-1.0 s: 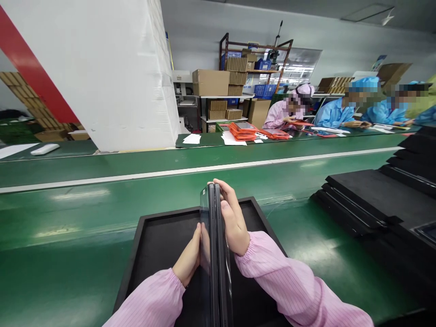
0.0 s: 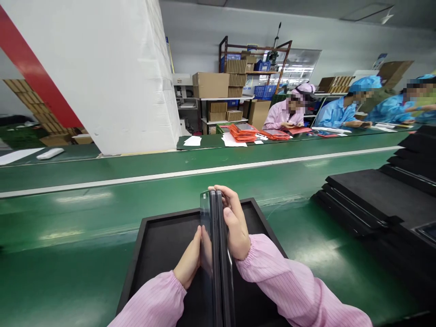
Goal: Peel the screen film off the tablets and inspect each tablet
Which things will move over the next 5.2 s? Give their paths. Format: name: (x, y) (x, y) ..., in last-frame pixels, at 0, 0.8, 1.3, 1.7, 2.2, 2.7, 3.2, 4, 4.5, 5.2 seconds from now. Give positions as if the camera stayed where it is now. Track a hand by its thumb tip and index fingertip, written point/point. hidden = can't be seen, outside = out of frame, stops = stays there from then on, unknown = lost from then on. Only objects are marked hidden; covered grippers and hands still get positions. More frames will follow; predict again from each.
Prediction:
dark gray tablet: (222, 256) (218, 257) (229, 247) (231, 245) (232, 240) (232, 243) (232, 243) (234, 251) (244, 285) (210, 265)
dark gray tablet: (212, 256) (205, 259) (213, 249) (213, 247) (213, 243) (213, 245) (213, 245) (215, 253) (222, 287) (202, 268)
right hand: (226, 207)/(216, 189) outside/(217, 221) (228, 234)/(218, 192) (233, 224)/(222, 192) (235, 220)/(224, 191) (235, 223)/(227, 193) (235, 223)/(226, 194) (236, 232)/(230, 198) (223, 307)/(239, 231) (214, 324)/(215, 274)

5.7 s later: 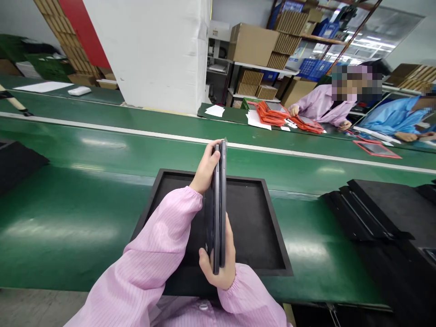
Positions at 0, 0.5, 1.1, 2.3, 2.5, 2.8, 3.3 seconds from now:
dark gray tablet: (223, 207) (220, 207) (221, 210) (228, 228) (231, 233) (229, 242) (230, 240)
dark gray tablet: (215, 209) (212, 207) (214, 210) (218, 228) (220, 233) (219, 241) (220, 239)
left hand: (217, 149)/(224, 143) (216, 156)/(217, 143) (218, 158)/(219, 147) (221, 164)/(231, 152) (223, 168)/(234, 155) (232, 186)/(233, 157) (231, 215)/(238, 171)
right hand: (204, 248)/(226, 214) (202, 247)/(222, 218) (193, 255)/(224, 219) (223, 310)/(227, 238) (229, 259)/(231, 221) (226, 195)/(234, 153) (230, 209)/(231, 164)

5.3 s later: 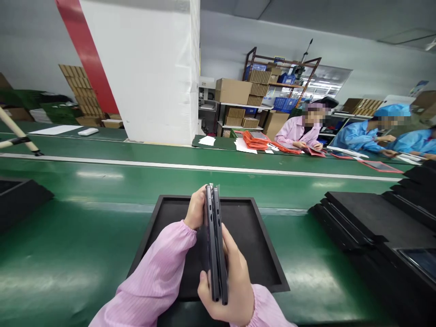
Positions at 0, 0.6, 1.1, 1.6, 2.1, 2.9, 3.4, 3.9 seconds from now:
dark gray tablet: (221, 245) (180, 242) (216, 245) (204, 243) (201, 234) (201, 230) (202, 230) (195, 234)
dark gray tablet: (211, 245) (155, 236) hidden hidden hidden hidden hidden hidden
clear tablet back film: hidden (183, 241) (216, 243) (203, 241) (200, 232) (181, 231) (170, 273) (194, 232)
left hand: (203, 188)/(212, 198) (199, 187)/(201, 202) (185, 233)/(210, 239) (195, 289)/(201, 248) (191, 257)/(192, 244) (194, 257)/(192, 250) (191, 257)/(188, 248) (191, 257)/(187, 251)
right hand: (209, 277)/(221, 225) (205, 255)/(215, 215) (229, 243)/(225, 242) (221, 232)/(219, 233) (227, 227)/(230, 229) (174, 274)/(175, 285) (158, 326)/outside (200, 247)/(199, 253)

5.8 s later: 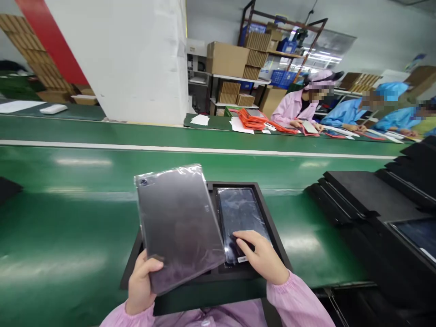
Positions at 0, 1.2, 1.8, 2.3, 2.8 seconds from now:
clear tablet back film: hidden hidden hidden (168, 243) (189, 226)

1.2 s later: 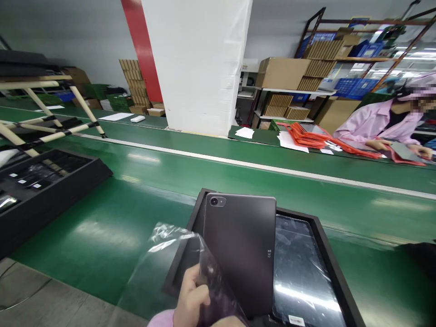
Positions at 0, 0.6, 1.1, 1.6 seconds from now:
dark gray tablet: (240, 257) (239, 255) (234, 245) (233, 255)
clear tablet back film: hidden hidden (219, 273) (234, 253)
left hand: (206, 298)/(209, 276) (206, 296)/(208, 280) (206, 287)/(206, 279) (205, 285)/(210, 270)

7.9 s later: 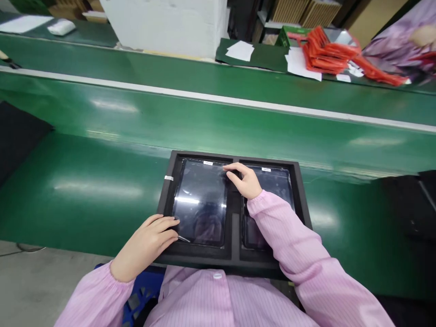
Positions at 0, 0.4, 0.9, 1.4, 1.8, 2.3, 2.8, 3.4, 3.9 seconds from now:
clear screen film: (201, 203) (191, 197) (181, 202) (174, 205) (175, 206) (184, 203) (207, 206) (206, 214) (241, 217)
left hand: (176, 232)/(179, 235) (163, 228)/(165, 230) (157, 239)/(158, 240) (158, 237)/(158, 241) (159, 238)/(159, 243) (163, 233)/(165, 241) (173, 244)/(177, 244) (165, 244)/(174, 235) (163, 245)/(173, 236)
right hand: (227, 172)/(222, 170) (234, 172)/(227, 173) (246, 180)/(241, 180) (245, 177)/(241, 178) (247, 171)/(243, 173) (238, 174)/(233, 175) (228, 169)/(225, 169) (228, 178)/(229, 180) (237, 174)/(245, 180)

